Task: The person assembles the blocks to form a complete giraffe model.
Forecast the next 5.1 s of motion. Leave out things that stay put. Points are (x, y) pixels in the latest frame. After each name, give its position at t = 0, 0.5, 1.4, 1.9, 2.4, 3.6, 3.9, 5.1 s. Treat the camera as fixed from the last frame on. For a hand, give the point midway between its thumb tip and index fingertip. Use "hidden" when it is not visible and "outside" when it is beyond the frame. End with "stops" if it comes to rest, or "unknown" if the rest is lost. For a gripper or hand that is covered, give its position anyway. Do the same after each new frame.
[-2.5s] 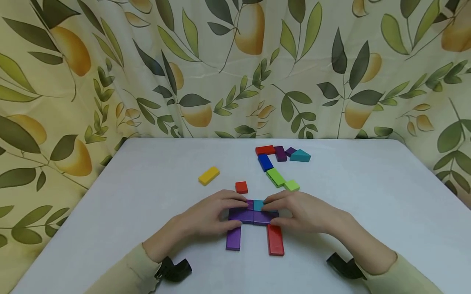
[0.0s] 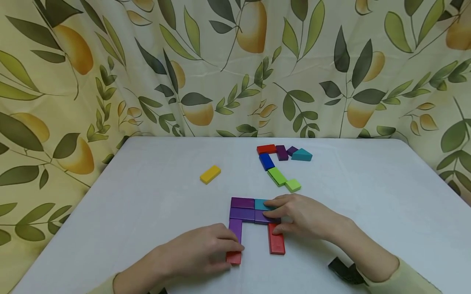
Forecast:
small lime green square block: (293, 185) (293, 185) (293, 185) (293, 185) (293, 185) (293, 185) (293, 187) (292, 198)
left hand: (246, 260) (246, 262) (248, 261) (248, 263) (251, 232) stops

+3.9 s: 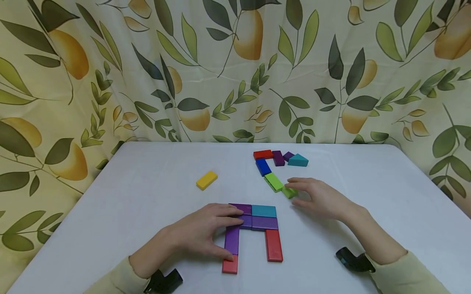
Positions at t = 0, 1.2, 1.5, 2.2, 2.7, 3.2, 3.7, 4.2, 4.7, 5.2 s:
small lime green square block: (290, 192) (289, 203) (290, 207) (280, 252) (275, 269) stops
right hand: (295, 195) (294, 204) (292, 207) (281, 254) (275, 272) (276, 274) (276, 275) (275, 274) (278, 245) (281, 212)

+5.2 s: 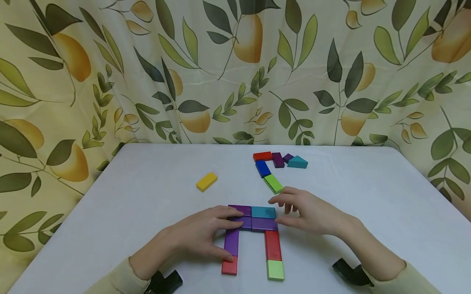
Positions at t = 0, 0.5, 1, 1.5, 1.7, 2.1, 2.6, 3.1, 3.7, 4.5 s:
lime green rectangular block: (274, 184) (274, 184) (274, 183) (281, 191) (282, 192) (285, 196) (286, 210) stops
right hand: (280, 213) (279, 189) (275, 187) (286, 193) (287, 195) (289, 198) (289, 213) stops

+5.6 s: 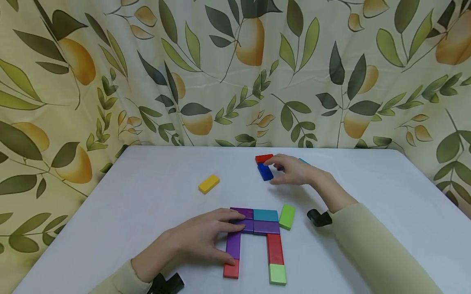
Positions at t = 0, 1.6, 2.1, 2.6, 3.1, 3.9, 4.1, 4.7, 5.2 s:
blue rectangular block: (265, 171) (282, 184) (290, 193) stops
right hand: (275, 173) (287, 184) (294, 192) (294, 195) (293, 196) (294, 188) (294, 185) (287, 162) (284, 159)

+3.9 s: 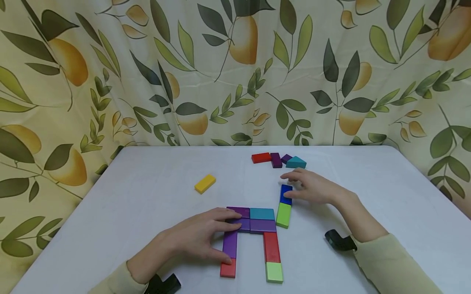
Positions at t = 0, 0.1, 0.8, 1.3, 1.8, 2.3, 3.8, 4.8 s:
dark purple rectangular block: (276, 160) (276, 160) (276, 160) (275, 159) (276, 160) (277, 157) (288, 177) (286, 178)
right hand: (290, 187) (290, 184) (283, 161) (280, 158) (281, 160) (283, 157) (293, 178) (291, 177)

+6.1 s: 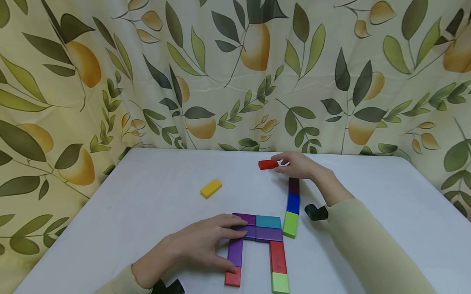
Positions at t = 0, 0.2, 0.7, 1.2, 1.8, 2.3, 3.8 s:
red rectangular block: (268, 164) (268, 164) (267, 167) (265, 176) (265, 177) (265, 179) (288, 169)
right hand: (281, 165) (279, 164) (273, 169) (272, 176) (268, 180) (269, 181) (292, 170)

